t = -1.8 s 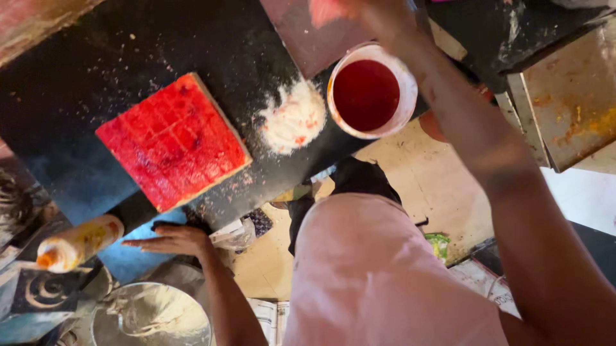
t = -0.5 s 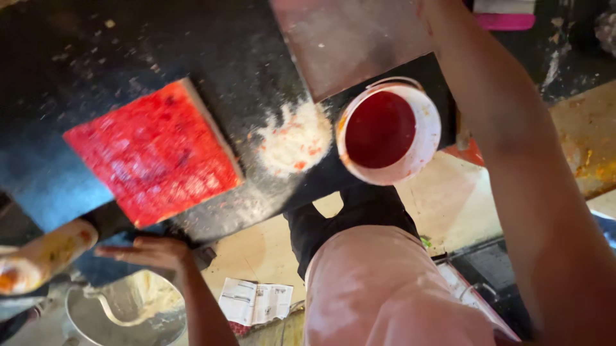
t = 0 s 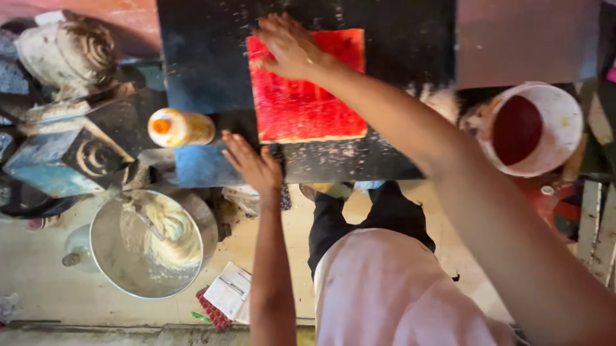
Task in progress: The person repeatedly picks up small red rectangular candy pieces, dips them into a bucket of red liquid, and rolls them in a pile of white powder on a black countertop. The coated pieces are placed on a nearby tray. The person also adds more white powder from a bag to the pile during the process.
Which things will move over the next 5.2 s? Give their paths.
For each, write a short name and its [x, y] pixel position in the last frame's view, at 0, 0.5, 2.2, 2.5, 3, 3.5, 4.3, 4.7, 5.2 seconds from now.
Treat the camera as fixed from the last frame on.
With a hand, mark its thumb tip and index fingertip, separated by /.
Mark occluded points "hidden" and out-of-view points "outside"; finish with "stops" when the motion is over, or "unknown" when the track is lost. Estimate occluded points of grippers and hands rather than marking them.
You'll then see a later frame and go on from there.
red rectangular candy piece: [257, 52] [250, 51] [490, 135] [541, 145] [510, 146] [531, 147] [531, 144] [416, 144] [400, 127]
left hand: [264, 146]/[234, 134] [268, 146]/[238, 132] [276, 153]/[244, 138] [263, 146]/[229, 135] [254, 154]/[220, 145] [252, 150]/[217, 142] [256, 155]/[223, 144] stops
right hand: [260, 64]/[260, 32] [236, 52]/[255, 41] [495, 131]/[531, 101] [538, 160]/[559, 132] [505, 153]/[521, 114] [536, 155]/[549, 115] [516, 155]/[551, 121] [415, 155]/[417, 122] [401, 148]/[402, 103]

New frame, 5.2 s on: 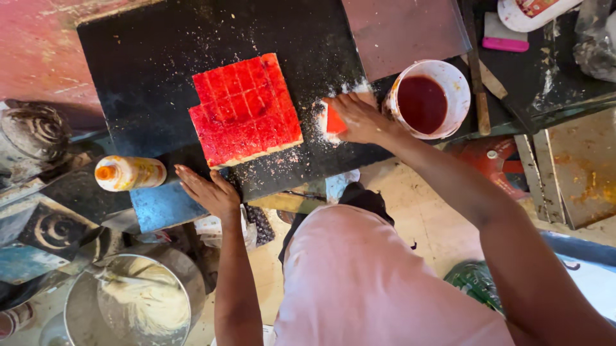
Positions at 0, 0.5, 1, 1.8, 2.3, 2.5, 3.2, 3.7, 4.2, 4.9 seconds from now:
red rectangular candy piece: [335, 119] [336, 119] [344, 90] [358, 6] outside outside outside hidden hidden hidden
red rectangular candy piece: [204, 86] [204, 86] [204, 86] [204, 86] [204, 86] [204, 86] [190, 68] [208, 46] [428, 94] [410, 100]
left hand: [212, 171]/[182, 166] [214, 169]/[183, 165] [213, 164]/[182, 162] [213, 163]/[182, 163] [209, 164]/[181, 160] [206, 167]/[176, 162] [202, 166]/[171, 159] [208, 165]/[178, 160] [198, 167]/[168, 165] [196, 163]/[165, 163]
right hand: [341, 136]/[330, 97] [338, 132]/[336, 97] [353, 95]/[362, 62] [360, 12]/outside [249, 71]/[245, 50] [180, 86]/[194, 64] [174, 76]/[173, 53] [208, 60]/[214, 31] [417, 105]/[435, 52] [417, 100]/[411, 72]

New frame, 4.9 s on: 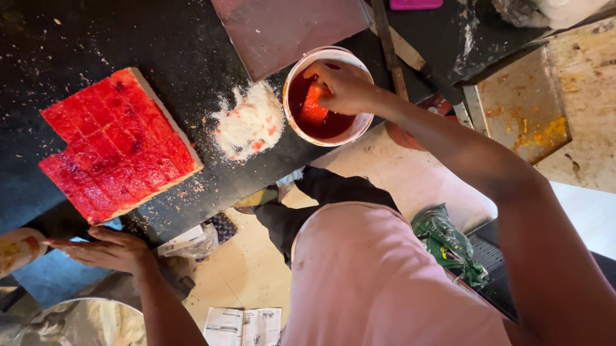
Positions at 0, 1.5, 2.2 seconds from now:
red rectangular candy piece: [316, 104] [255, 127] [245, 135]
left hand: [91, 229]/[51, 240] [201, 187]/[155, 161] [95, 236]/[53, 235]
right hand: [320, 105]/[307, 74] [263, 141]/[250, 110] [252, 148]/[228, 112]

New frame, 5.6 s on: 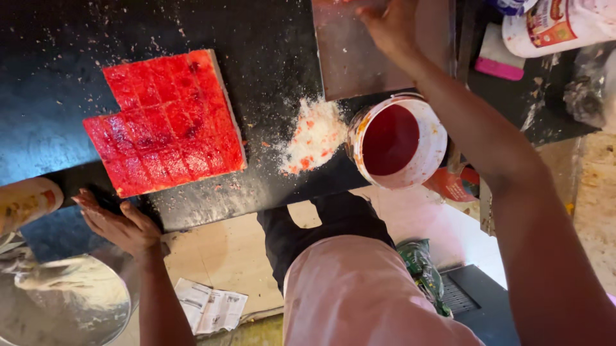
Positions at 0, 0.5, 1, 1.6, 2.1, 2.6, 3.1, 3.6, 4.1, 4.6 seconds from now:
red rectangular candy piece: [120, 86] [120, 86] [120, 86] hidden hidden [123, 47] [225, 85] [316, 114] [373, 133] [383, 130]
left hand: [124, 202]/[77, 197] [121, 201]/[72, 197] [123, 204]/[76, 199] [121, 199]/[75, 196] [123, 198]/[77, 194] [125, 198]/[80, 192] [121, 202]/[77, 199] [111, 199]/[59, 197] stops

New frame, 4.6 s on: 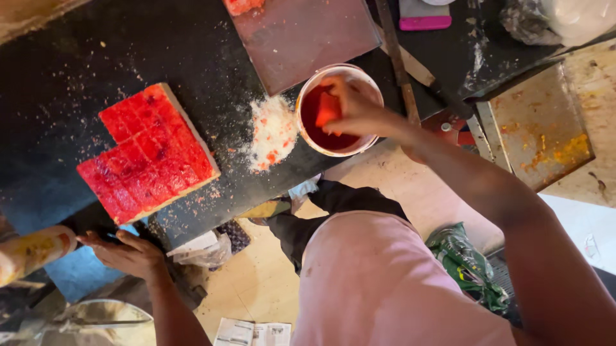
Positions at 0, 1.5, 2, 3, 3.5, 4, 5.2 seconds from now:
red rectangular candy piece: [328, 109] [264, 140] [266, 135] hidden hidden hidden hidden
red rectangular candy piece: [117, 122] [117, 122] [117, 122] [117, 122] [117, 122] [117, 122] [112, 103]
left hand: [119, 231]/[80, 238] [134, 234]/[99, 233] [137, 229]/[103, 228] [145, 223]/[112, 220] [148, 217]/[112, 217] [148, 222]/[113, 222] [144, 217]/[111, 217]
right hand: [329, 125]/[325, 86] [275, 154]/[253, 122] [263, 143]/[264, 113] unknown

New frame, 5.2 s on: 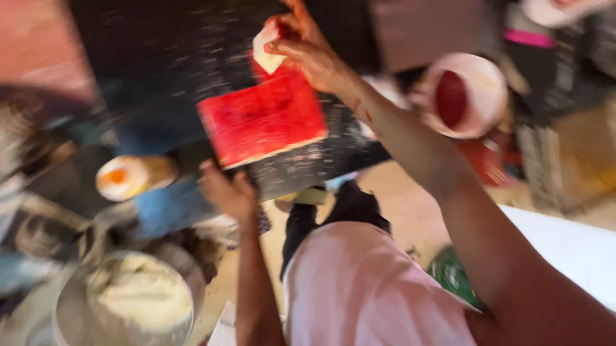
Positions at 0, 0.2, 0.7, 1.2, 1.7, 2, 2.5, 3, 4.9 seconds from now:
red rectangular candy piece: [271, 48] [427, 66] [437, 94] [432, 99] [435, 105] [465, 99] [473, 94] [370, 122] hidden
left hand: [240, 172]/[207, 165] [235, 174]/[199, 167] [231, 168]/[191, 164] [233, 167]/[196, 164] [237, 168]/[198, 162] [333, 153]/[319, 135] [391, 127]/[384, 97] [251, 175]/[220, 160] [237, 164]/[202, 157]
right hand: [272, 52]/[277, 9] [414, 83]/[434, 48] [436, 108]/[440, 72] [430, 115]/[440, 72] [436, 113]/[438, 83] [470, 107]/[471, 73] [472, 104]/[492, 63] [375, 129]/[366, 96] unknown

